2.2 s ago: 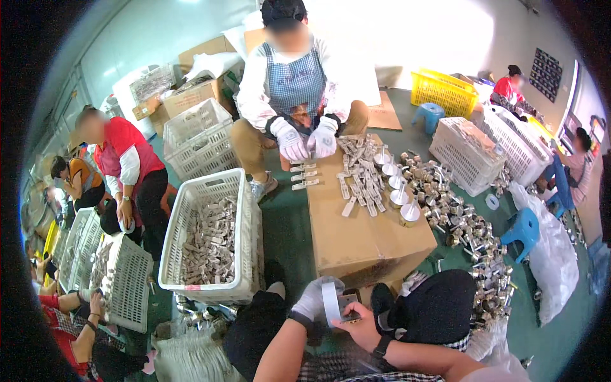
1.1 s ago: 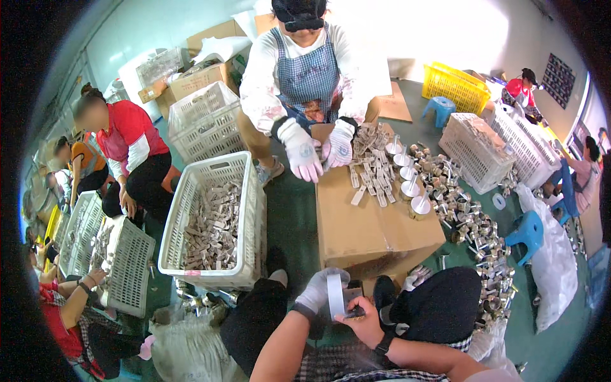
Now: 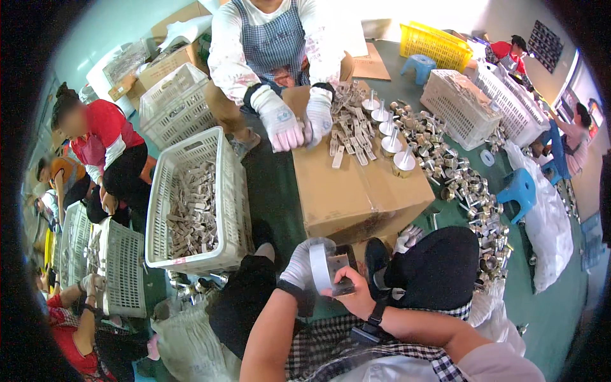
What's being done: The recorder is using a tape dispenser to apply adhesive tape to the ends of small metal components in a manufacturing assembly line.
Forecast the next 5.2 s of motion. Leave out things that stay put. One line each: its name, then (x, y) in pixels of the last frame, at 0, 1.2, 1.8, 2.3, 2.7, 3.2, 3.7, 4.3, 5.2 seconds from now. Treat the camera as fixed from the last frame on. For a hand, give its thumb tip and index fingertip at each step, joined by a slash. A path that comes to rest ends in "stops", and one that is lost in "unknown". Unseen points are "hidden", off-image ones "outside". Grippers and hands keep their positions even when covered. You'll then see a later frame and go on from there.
roll of clear tape: (321, 267) (322, 275) (323, 274) (323, 276) (324, 276) (324, 276) (327, 278) (330, 282) (343, 279)
metal tape cutter: (340, 274) (342, 284) (342, 283) (341, 284) (342, 283) (343, 284) (346, 286) (350, 291) (359, 280)
left hand: (321, 244)/(328, 245) (324, 252)/(330, 253) (323, 251)/(330, 252) (323, 251)/(330, 253) (323, 252)/(331, 253) (326, 254)/(332, 255) (328, 254)/(334, 255) (330, 260)/(334, 257) (342, 268)/(345, 264)
right hand: (326, 294)/(339, 284) (328, 307)/(342, 295) (328, 306)/(341, 295) (328, 306)/(342, 295) (328, 305)/(341, 295) (328, 305)/(342, 296) (330, 307)/(344, 298) (339, 312)/(351, 301) (355, 298)/(366, 286)

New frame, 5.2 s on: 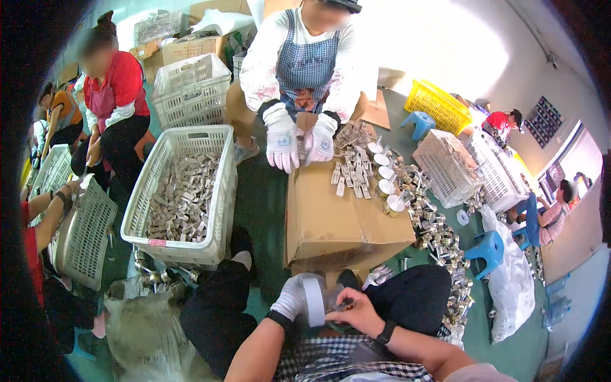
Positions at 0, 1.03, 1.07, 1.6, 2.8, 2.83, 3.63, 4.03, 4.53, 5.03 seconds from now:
roll of clear tape: (314, 301) (329, 302) (328, 302) (321, 299) (330, 314) (329, 313) (317, 272) (295, 211) (291, 195) (298, 199)
metal tape cutter: (336, 302) (331, 240) (330, 239) (318, 240) (344, 267) (345, 266) (378, 201) (370, 192) (304, 226) (321, 229)
left hand: (316, 291)/(319, 287) (330, 289)/(330, 282) (330, 289)/(330, 282) (317, 280)/(323, 278) (324, 299)/(330, 295) (325, 299)/(330, 294) (321, 252)/(321, 246) (290, 180)/(301, 186) (284, 168)/(295, 168) (286, 172)/(298, 175)
right hand: (330, 318)/(341, 308) (317, 256)/(332, 257) (317, 256)/(331, 257) (307, 258)/(320, 259) (335, 285)/(344, 279) (339, 283)/(348, 276) (363, 221)/(373, 207) (347, 219)/(361, 201) (290, 263)/(296, 231) (309, 273)/(314, 243)

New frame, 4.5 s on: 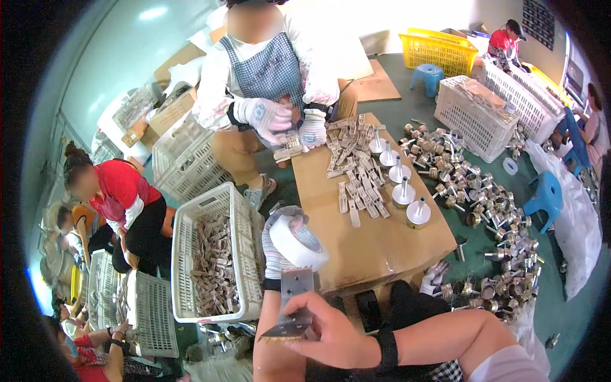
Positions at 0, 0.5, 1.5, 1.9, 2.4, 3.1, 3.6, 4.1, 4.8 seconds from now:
roll of clear tape: (298, 244) (306, 245) (326, 233) (332, 234) (329, 237) (333, 235) (341, 230) (339, 235) (332, 240)
metal tape cutter: (294, 306) (303, 317) (327, 278) (345, 225) (332, 231) (336, 235) (344, 233) stops
left hand: (279, 220)/(290, 214) (283, 223)/(296, 220) (317, 214)/(316, 207) (311, 209)/(318, 206) (310, 211)/(320, 208) (313, 207)/(322, 205) (324, 204)/(332, 201) (314, 209)/(327, 206) (314, 216)/(329, 213)
right hand: (288, 346)/(286, 315) (294, 367)/(295, 337) (327, 330)/(332, 290) (336, 254)/(347, 230) (320, 258)/(332, 234) (325, 256)/(337, 244) (335, 253)/(347, 239) (330, 255)/(341, 245) (328, 258)/(339, 245)

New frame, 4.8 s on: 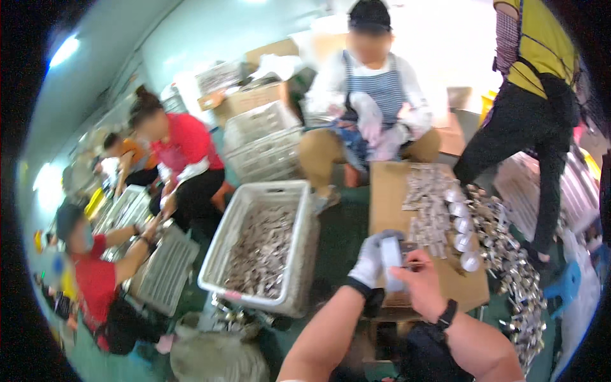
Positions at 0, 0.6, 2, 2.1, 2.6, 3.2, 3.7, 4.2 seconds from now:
roll of clear tape: (392, 263) (398, 264) (370, 332) (370, 337) (366, 345) (371, 338) stops
metal tape cutter: (411, 259) (416, 263) (388, 349) (388, 354) (384, 357) (391, 343) stops
left hand: (385, 237)/(398, 239) (391, 233)/(402, 235) (369, 306)/(372, 305) (368, 309)/(375, 312) (370, 324)/(380, 323) (372, 319)/(378, 316) stops
right hand: (394, 274)/(405, 267) (398, 275)/(410, 266) (367, 365)/(382, 359) (367, 368)/(383, 361) (363, 370)/(380, 363) (371, 352)/(385, 349) stops

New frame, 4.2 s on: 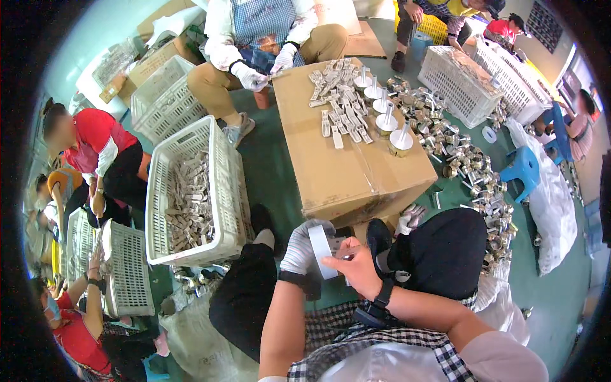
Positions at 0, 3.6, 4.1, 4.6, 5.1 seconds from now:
roll of clear tape: (323, 251) (310, 247) (311, 246) (318, 246) (321, 247)
left hand: (317, 228)/(324, 225) (305, 226)/(314, 228) (306, 227)/(316, 229) (313, 226)/(323, 228) (318, 228)/(327, 228)

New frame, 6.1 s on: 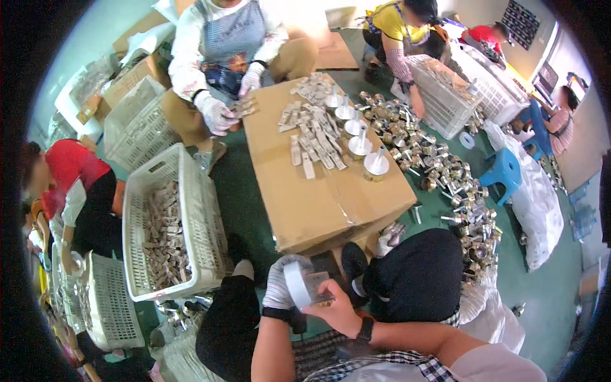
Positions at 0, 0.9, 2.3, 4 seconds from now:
roll of clear tape: (298, 285) (312, 270) (283, 278) (298, 280)
left hand: (292, 263)/(301, 263) (302, 247)/(311, 248) (271, 256)/(284, 260) (292, 254)/(302, 258)
right hand: (306, 312)/(321, 297) (315, 294)/(329, 287) unknown

